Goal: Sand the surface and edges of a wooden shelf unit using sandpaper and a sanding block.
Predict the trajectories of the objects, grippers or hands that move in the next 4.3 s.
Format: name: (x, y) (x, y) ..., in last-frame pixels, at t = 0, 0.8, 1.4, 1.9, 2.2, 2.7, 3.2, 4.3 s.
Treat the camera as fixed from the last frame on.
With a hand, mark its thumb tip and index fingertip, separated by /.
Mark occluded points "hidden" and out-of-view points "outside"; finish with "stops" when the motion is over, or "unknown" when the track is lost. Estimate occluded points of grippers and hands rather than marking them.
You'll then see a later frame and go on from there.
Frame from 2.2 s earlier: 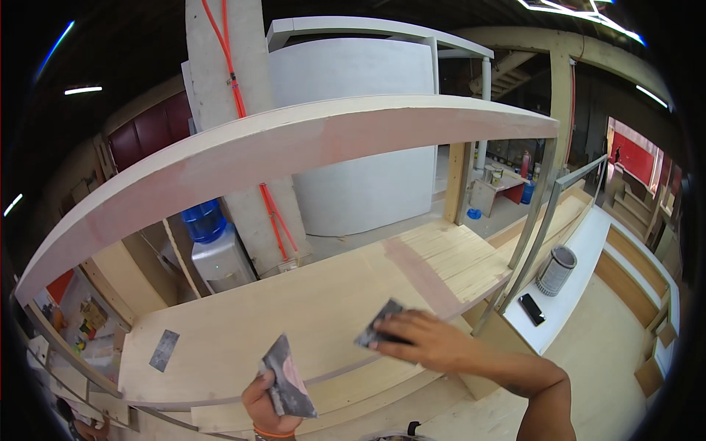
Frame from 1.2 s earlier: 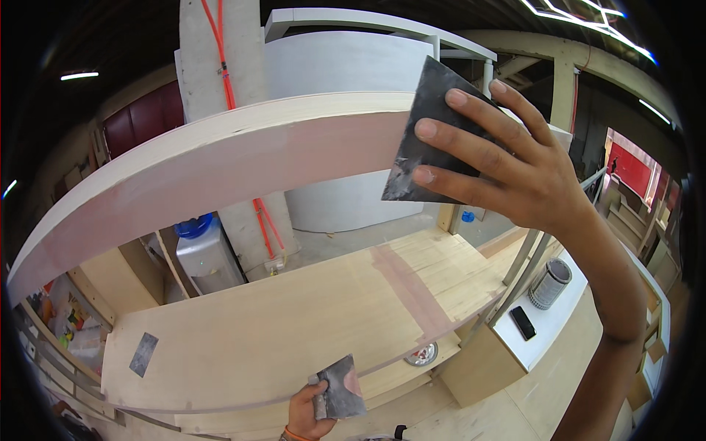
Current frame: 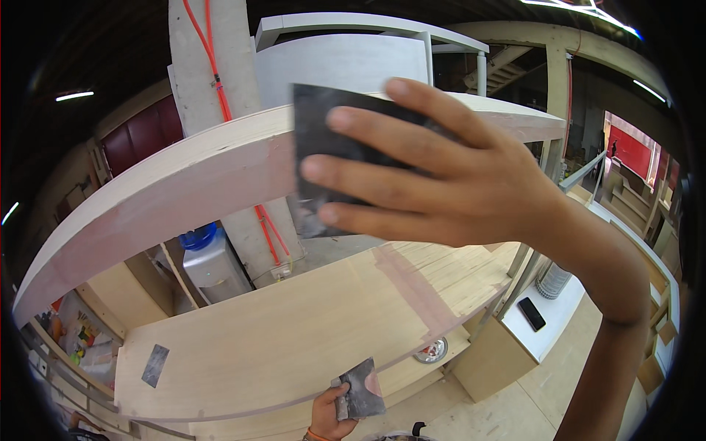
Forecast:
dark metal putty scraper: (355, 160) (410, 368) (329, 169) (455, 124) (505, 149) (401, 364) (377, 129) (322, 275)
metal scraper with pink putty: (360, 390) (369, 370) (357, 389) (352, 392) (355, 392) (344, 386) (348, 408) (312, 430)
left hand: (342, 386)/(351, 374) (350, 368)/(370, 354) (337, 383)/(350, 368) (334, 388)/(346, 377) (338, 388)/(350, 375) (326, 387)/(344, 368) (327, 401)/(341, 386) (289, 423)/(302, 413)
right hand: (378, 199)/(333, 206) (423, 399)/(408, 400) (366, 209)/(315, 210) (479, 163)/(442, 152) (519, 179)/(497, 159) (419, 388)/(394, 376) (488, 139)/(384, 115) (371, 320)/(331, 267)

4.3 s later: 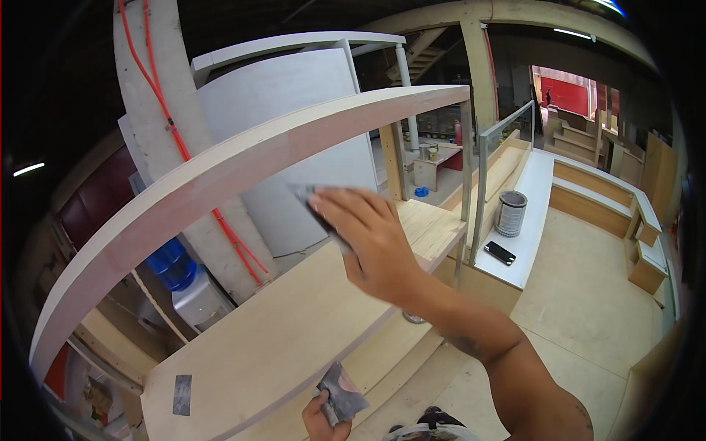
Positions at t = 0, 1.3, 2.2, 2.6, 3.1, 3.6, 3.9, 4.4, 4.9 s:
dark metal putty scraper: (318, 212) (443, 307) (429, 279) (437, 130) (432, 126) (435, 114) (451, 119) (409, 144) (439, 114)
metal scraper with pink putty: (342, 394) (416, 321) (356, 304) (366, 335) (375, 354) (391, 346) (398, 343) stops
left hand: (320, 393)/(327, 381) (405, 325)/(411, 315) (345, 310)/(344, 298) (347, 336)/(349, 325) (359, 353)/(362, 345) (375, 348)/(378, 340) (382, 344)/(384, 337) stops
right hand: (356, 239)/(323, 200) (466, 325)/(455, 319) (454, 288)/(431, 283) (449, 148)/(439, 124) (440, 142)/(429, 121) (444, 135)/(436, 115) (454, 140)/(453, 115) (416, 161)/(411, 133) (444, 132)/(437, 115)

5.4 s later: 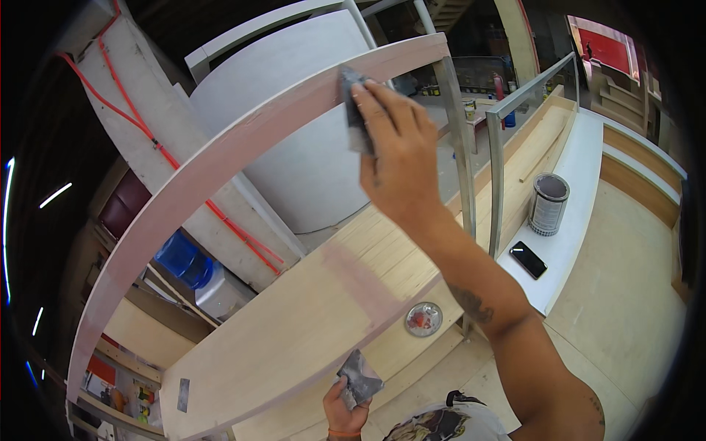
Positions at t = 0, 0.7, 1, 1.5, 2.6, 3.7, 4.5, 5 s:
dark metal putty scraper: (355, 108) (340, 350) (417, 106) (283, 228) (467, 122) (442, 94) (424, 79) (438, 73)
metal scraper with pink putty: (360, 379) (304, 373) (298, 384) (320, 375) (373, 347) (361, 361) (379, 356) (378, 360)
left hand: (341, 379)/(349, 369) (277, 375)/(293, 357) (276, 384)/(283, 368) (298, 374)/(304, 359) (382, 356)/(384, 336) (356, 374)/(348, 357) (373, 369)/(368, 353) (371, 372)/(368, 357)
right hand: (376, 141)/(364, 89) (374, 366)/(341, 369) (420, 150)/(407, 112) (314, 262)/(273, 225) (482, 142)/(466, 116) (460, 111)/(443, 84) (431, 104)/(418, 77) (443, 97)/(443, 61)

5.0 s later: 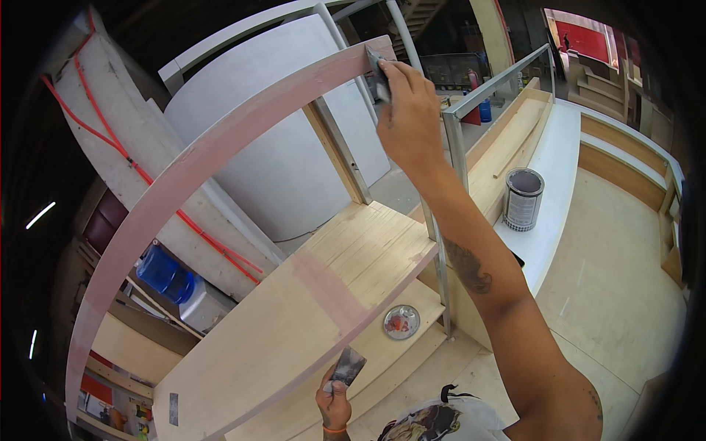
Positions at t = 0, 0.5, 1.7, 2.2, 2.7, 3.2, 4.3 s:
dark metal putty scraper: (378, 79) (262, 259) (365, 336) (433, 227) (420, 68) (372, 78) (359, 252)
metal scraper with pink putty: (346, 368) (318, 350) (304, 353) (362, 321) (347, 345) (349, 354) (278, 342)
left hand: (339, 380)/(338, 365) (296, 355)/(306, 342) (281, 350)/(291, 333) (363, 339)/(368, 319) (341, 362)/(351, 338) (340, 367)/(348, 347) (261, 333)/(276, 320)
right hand: (386, 103)/(383, 66) (300, 282)/(253, 257) (390, 349)/(360, 344) (469, 228)/(453, 204) (425, 70)/(416, 67) (370, 99)/(376, 59) (391, 273)/(350, 256)

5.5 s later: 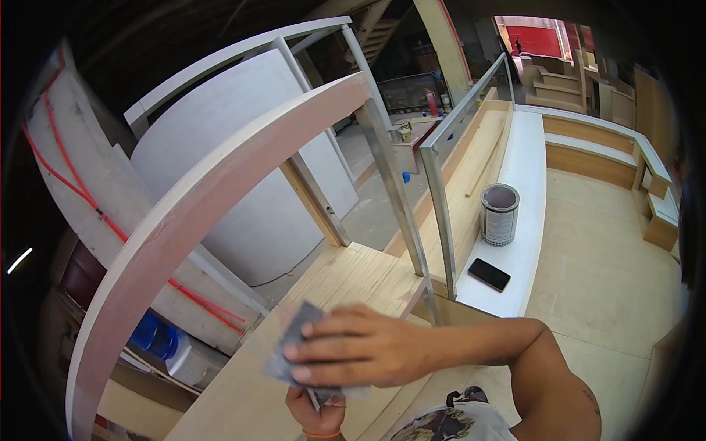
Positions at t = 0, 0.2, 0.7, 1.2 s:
dark metal putty scraper: (303, 347) (355, 329) (342, 128) (278, 342)
metal scraper with pink putty: (320, 395) (275, 396) (323, 385) (313, 401)
left hand: (292, 376)/(306, 358) (253, 390)/(265, 371) (299, 384)/(307, 370) (284, 382)/(290, 364)
right hand: (347, 362)/(303, 367) (382, 342)/(344, 341) (356, 163)/(350, 116) (309, 352)/(269, 333)

